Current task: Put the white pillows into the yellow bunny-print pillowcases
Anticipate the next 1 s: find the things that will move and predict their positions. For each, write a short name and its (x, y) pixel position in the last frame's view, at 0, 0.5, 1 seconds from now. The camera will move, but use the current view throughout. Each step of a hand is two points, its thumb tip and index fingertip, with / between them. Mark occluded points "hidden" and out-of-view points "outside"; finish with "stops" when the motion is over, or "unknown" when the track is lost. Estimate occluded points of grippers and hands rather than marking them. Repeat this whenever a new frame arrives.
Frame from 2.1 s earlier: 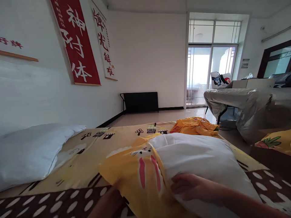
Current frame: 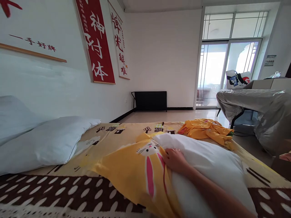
white pillow: (205, 173) (197, 173) (217, 144)
yellow bunny-print pillowcase: (141, 176) (137, 166) (138, 150)
right hand: (165, 157)/(166, 160) (191, 145)/(193, 147) (200, 109)/(209, 116)

